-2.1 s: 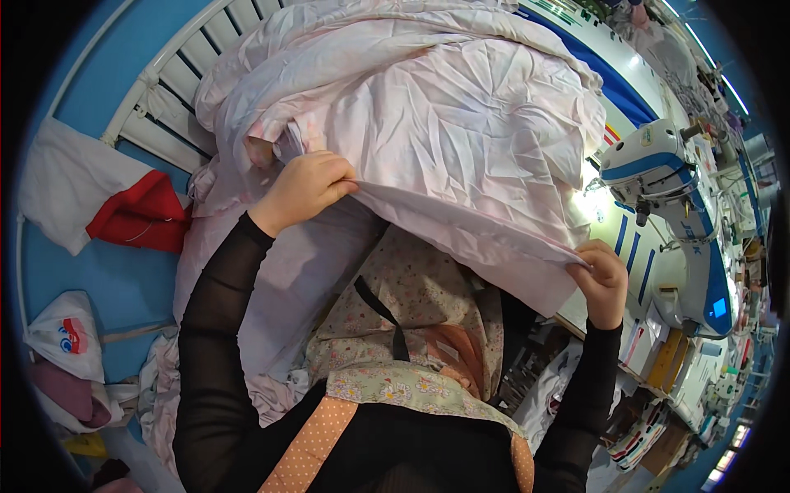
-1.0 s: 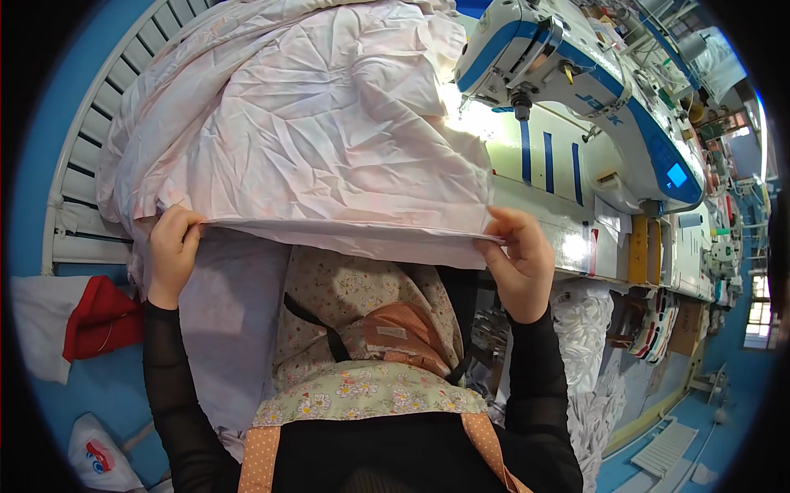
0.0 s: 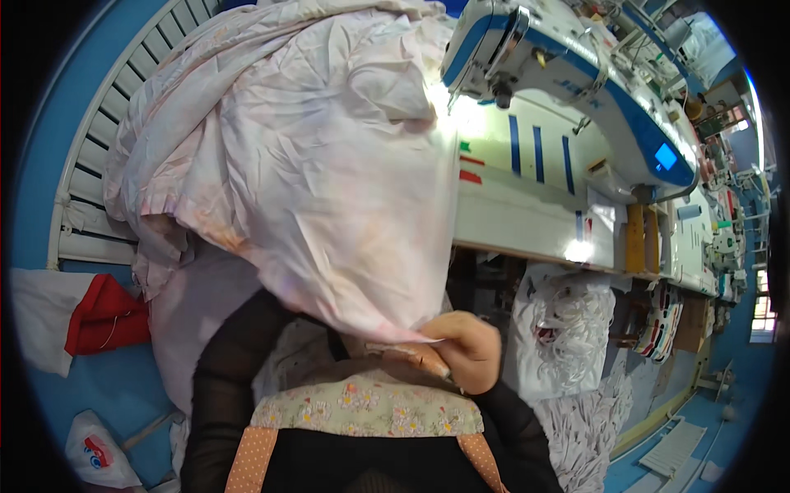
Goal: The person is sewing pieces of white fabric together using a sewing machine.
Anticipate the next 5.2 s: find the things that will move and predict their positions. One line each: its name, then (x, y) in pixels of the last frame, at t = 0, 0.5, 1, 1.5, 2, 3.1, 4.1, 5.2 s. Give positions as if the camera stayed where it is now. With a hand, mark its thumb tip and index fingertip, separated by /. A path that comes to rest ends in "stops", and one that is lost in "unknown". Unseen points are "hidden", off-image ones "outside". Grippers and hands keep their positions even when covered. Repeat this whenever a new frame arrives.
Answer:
large pinkish-white fabric: (309, 160) (298, 139) (308, 130) (315, 118) (327, 149) (306, 135) (308, 152) (314, 115)
left hand: (356, 266)/(371, 247) (410, 157)/(411, 152) (431, 95)/(432, 87) (437, 92)/(440, 87) (440, 64)/(437, 63) (407, 117)/(422, 99) (280, 165)/(280, 122) (415, 253)/(436, 198)
right hand: (437, 340)/(429, 333) (413, 322)/(409, 315) (425, 330)/(421, 322) (428, 313)/(426, 303) (438, 299)/(433, 283) (439, 285)/(436, 278) (437, 281)/(433, 270) (600, 208)/(602, 210)

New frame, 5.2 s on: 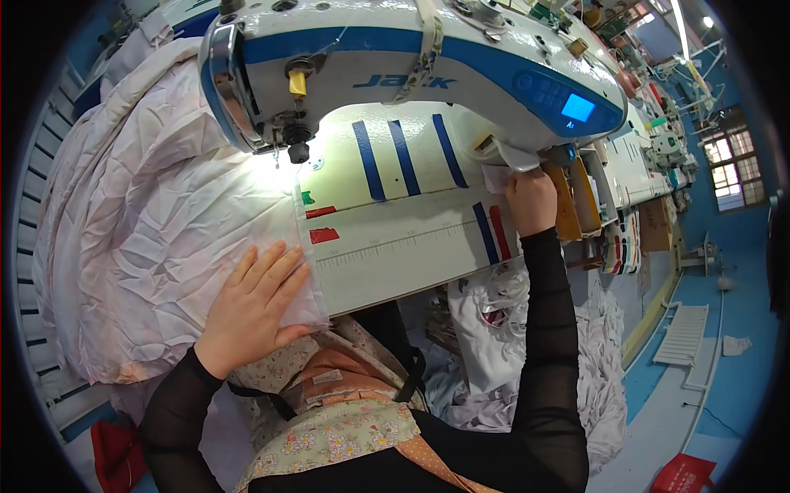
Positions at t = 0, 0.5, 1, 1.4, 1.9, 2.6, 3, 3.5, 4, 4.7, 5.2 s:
large pinkish-white fabric: (167, 216) (159, 247) (159, 247) (159, 247) (159, 247) (159, 247) (159, 247) (170, 253) (153, 231) (154, 225) (158, 228)
small white label: (499, 180) (455, 199) (352, 276) (321, 319) (325, 325) (332, 327) (304, 316) (266, 286) (276, 219) (285, 169) hidden
left hand: (307, 330)/(302, 265) (326, 324)/(314, 258) (315, 296)/(307, 280) (300, 298)/(307, 294) (301, 327)/(310, 300) (309, 336)/(316, 314) (300, 328)/(294, 303) (248, 295)/(254, 282) (258, 217)/(265, 207) (266, 174)/(271, 173) (265, 207)/(274, 190)
right hand: (511, 177)/(515, 178) (465, 216)/(464, 214) (359, 290)/(358, 288) (343, 341)/(337, 341) (333, 325)/(339, 319) (331, 325)/(334, 318) (322, 299)/(328, 295) (360, 307)/(333, 304) (333, 326)/(317, 319) (336, 333)/(316, 320) (338, 340)/(323, 331)

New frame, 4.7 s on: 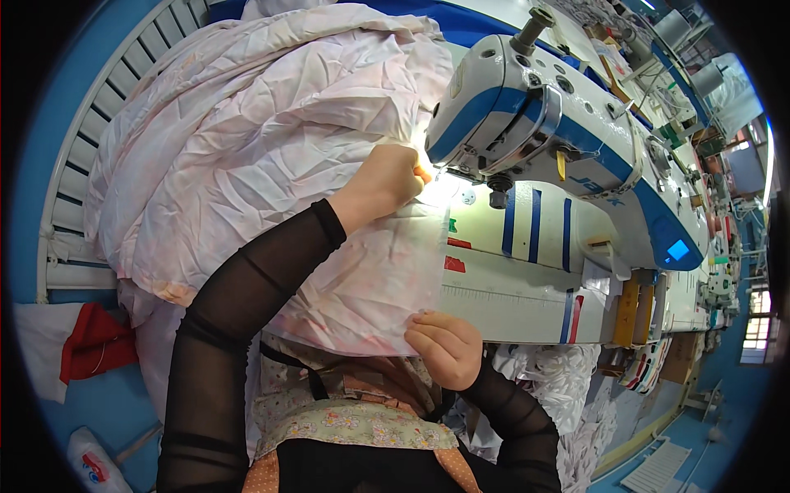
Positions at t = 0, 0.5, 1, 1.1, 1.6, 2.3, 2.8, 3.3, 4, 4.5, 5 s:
large pinkish-white fabric: (272, 166) (275, 169) (290, 158) (290, 154) (282, 126) (279, 172) (289, 136) (290, 141) (278, 132) stops
narrow white ribbon strip: hidden hidden hidden hidden hidden hidden hidden hidden hidden (553, 353) (429, 298)
left hand: (413, 181)/(416, 181) (406, 211)/(423, 201) (409, 188)/(421, 184) (410, 183)/(421, 180) (418, 135)/(418, 127) (404, 295)/(411, 286) (400, 264)/(412, 256) (389, 220)/(405, 208) (388, 210)/(405, 206) (444, 300)/(464, 281) (370, 272)/(368, 276)
right hand: (420, 349)/(412, 332) (421, 356)/(415, 344) (427, 334)/(423, 322) (429, 332)/(423, 321) (446, 280)/(438, 271) (438, 298)/(430, 284) (437, 274)/(430, 254) (382, 346)/(374, 324) (524, 371)/(527, 368) (555, 368)/(555, 363) (481, 314)/(481, 311)

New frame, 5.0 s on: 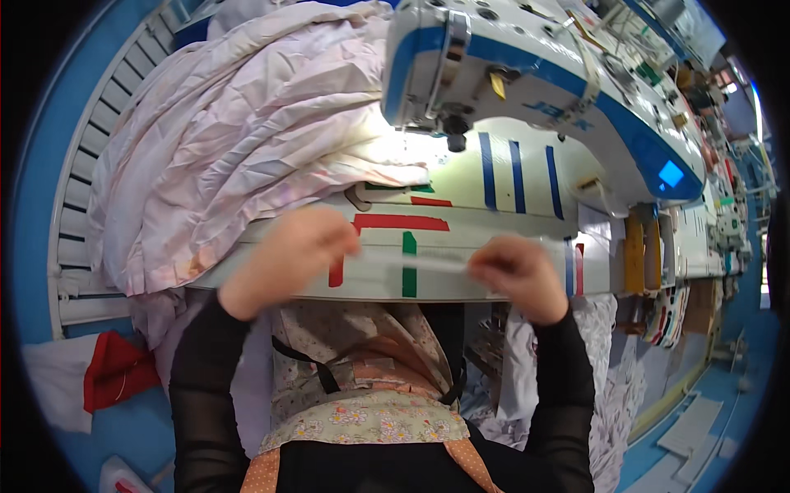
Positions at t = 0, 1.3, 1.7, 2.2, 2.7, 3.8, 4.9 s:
large pinkish-white fabric: (241, 136) (249, 127) (253, 123) (250, 127) (248, 126) (241, 135) (237, 137)
narrow white ribbon strip: (413, 261) (400, 159) (404, 158) (406, 155) (408, 151) hidden hidden
left hand: (348, 244)/(348, 249) (387, 192)/(394, 176) (383, 191)/(393, 174) (386, 190)/(393, 174) (383, 184)/(395, 164) (379, 177)/(391, 159) (240, 210)/(249, 190)
right hand: (474, 271)/(473, 269) (429, 215)/(437, 165) (432, 212)/(451, 164) (435, 215)/(444, 164) (424, 218)/(419, 168) (450, 177)/(453, 149) (471, 173)/(479, 152)

